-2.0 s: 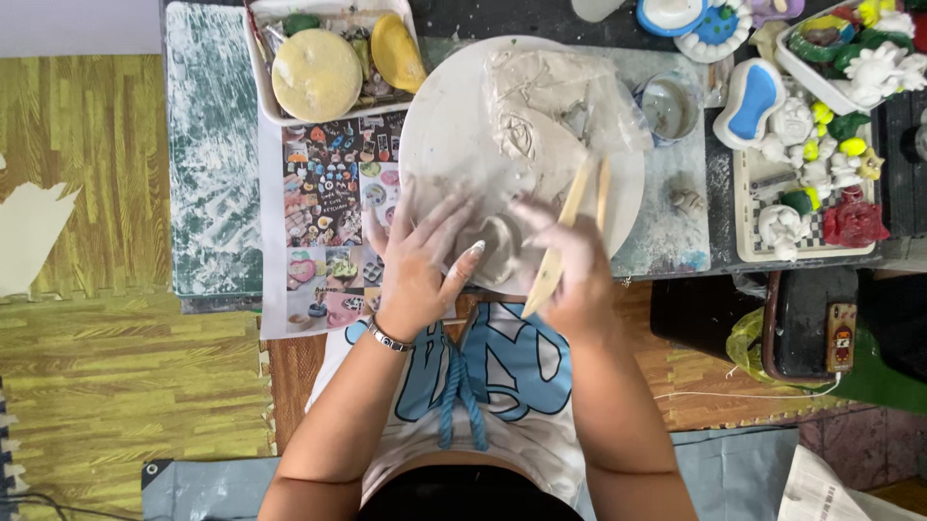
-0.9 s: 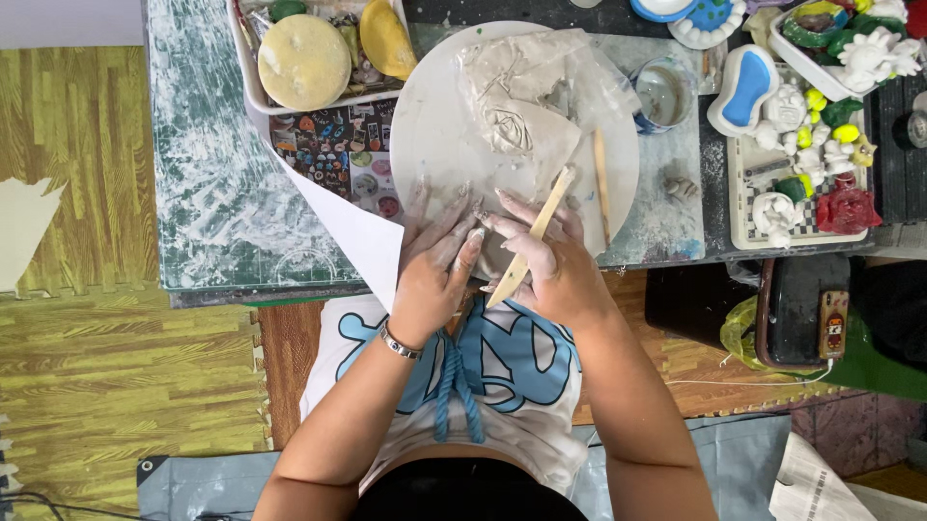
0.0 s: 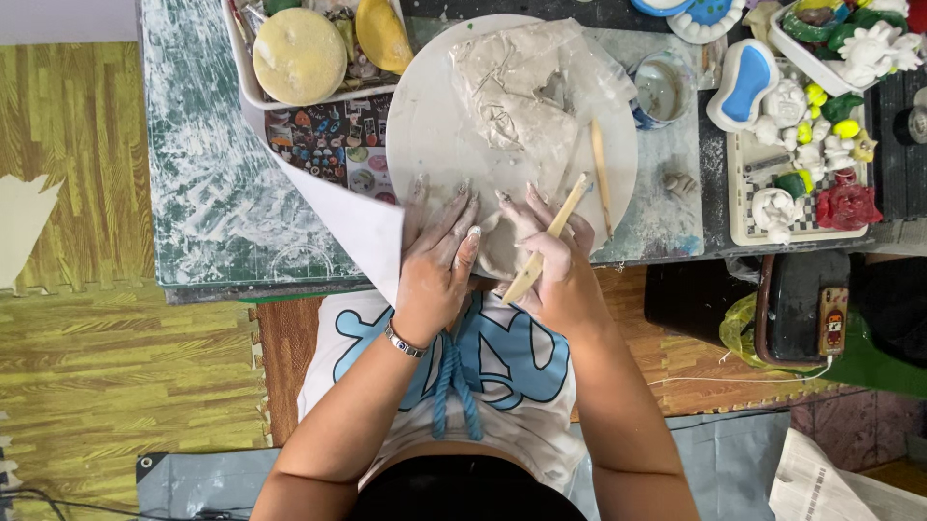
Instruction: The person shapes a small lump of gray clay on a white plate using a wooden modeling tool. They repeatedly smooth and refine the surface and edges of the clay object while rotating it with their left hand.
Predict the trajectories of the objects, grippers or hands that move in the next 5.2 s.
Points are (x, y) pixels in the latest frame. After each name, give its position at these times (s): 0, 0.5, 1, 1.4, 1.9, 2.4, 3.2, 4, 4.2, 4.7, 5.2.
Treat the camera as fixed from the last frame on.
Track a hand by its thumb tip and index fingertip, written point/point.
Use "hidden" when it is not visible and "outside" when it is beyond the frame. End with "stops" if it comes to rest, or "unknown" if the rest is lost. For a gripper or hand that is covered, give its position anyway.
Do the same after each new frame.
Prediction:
gray heart-shaped clay piece: (495, 246) (497, 243) (486, 237) (488, 240) (485, 234) (490, 245) (496, 242) (466, 213) (452, 217) (439, 208) (460, 213)
flat wooden modeling tool: (547, 237) (545, 232) (537, 229) (539, 228) (559, 241) (534, 248) (545, 258) (592, 290) (586, 288) (603, 270) (590, 263)
left hand: (476, 237)/(475, 205) (475, 237)/(477, 203) (463, 211)/(469, 198) (476, 211)/(475, 194) (432, 211)/(451, 165) (467, 243)/(471, 201) (471, 256)/(467, 213) (504, 228)/(424, 164) (481, 227)/(411, 163) (389, 196)/(475, 172) (414, 203)/(501, 183)
right hand: (488, 284)/(530, 248) (499, 264)/(527, 240) (487, 274)/(520, 225) (483, 273)/(522, 229) (490, 269)/(541, 244) (493, 278)/(515, 261) (512, 271)/(532, 262) (591, 314)/(573, 275) (578, 312)/(570, 278) (600, 293)/(589, 257) (640, 263)/(597, 254)

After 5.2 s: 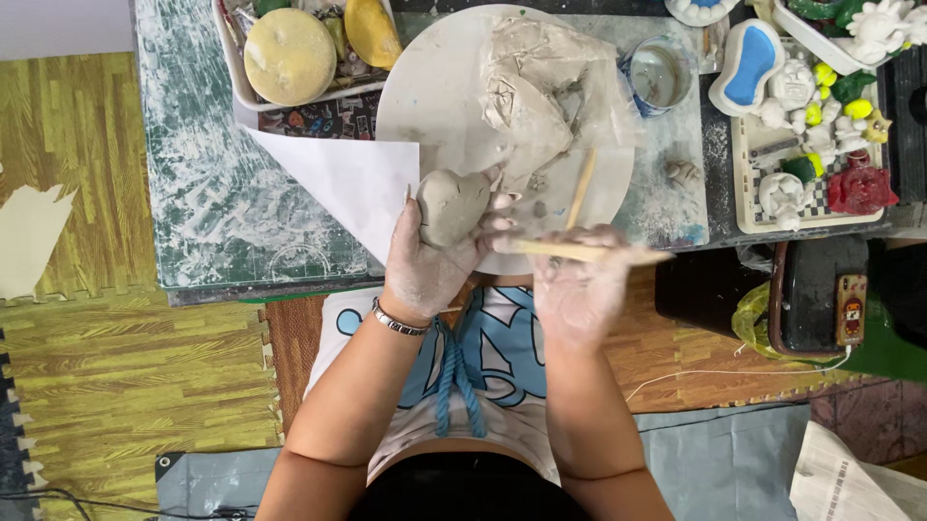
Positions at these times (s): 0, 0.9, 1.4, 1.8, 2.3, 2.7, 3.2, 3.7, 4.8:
gray heart-shaped clay piece: (452, 205) (470, 217) (470, 219) (476, 219) (471, 219) (467, 211) (467, 203) stops
flat wooden modeling tool: (587, 253) (544, 266) (516, 274) (513, 288) (517, 283) (521, 295) (495, 299) (508, 272) (512, 297)
left hand: (405, 197)/(493, 174) (432, 217)/(478, 186) (438, 214)/(497, 186) (433, 213)/(483, 181) (430, 208)/(492, 182) (415, 199)/(473, 174) (420, 193)/(469, 171) (426, 196)/(481, 178) (426, 201)/(481, 173)
right hand: (638, 251)/(594, 244) (540, 275)/(525, 263) (485, 290)/(498, 278) (479, 290)/(495, 286) (494, 291)/(498, 280) (482, 299)/(494, 297) (483, 316)/(473, 308) (498, 294)/(488, 286) (502, 323)/(484, 309)

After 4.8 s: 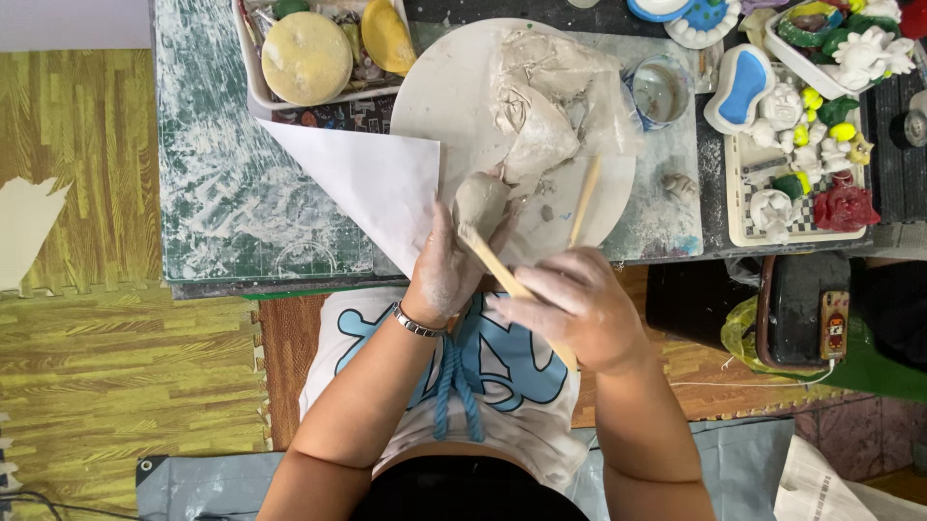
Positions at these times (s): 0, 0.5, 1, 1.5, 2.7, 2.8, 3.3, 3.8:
gray heart-shaped clay piece: (479, 207) (480, 214) (482, 222) (477, 219) (465, 218) (464, 223) stops
flat wooden modeling tool: (517, 295) (553, 257) (569, 245) (575, 257) (501, 273) (493, 285) (493, 303) (562, 242)
left hand: (433, 204)/(486, 179) (433, 210)/(487, 185) (445, 217)/(494, 191) (436, 210)/(479, 189) (420, 206)/(476, 185) (422, 210)/(471, 189) (417, 209)/(466, 189) (420, 205)/(480, 188)
right hand: (506, 322)/(491, 306) (564, 257)/(541, 256) (582, 250)/(565, 242) (597, 260)/(575, 255) (485, 287)/(484, 270) (475, 302)/(475, 290) (476, 315)/(479, 304) (584, 242)/(566, 234)

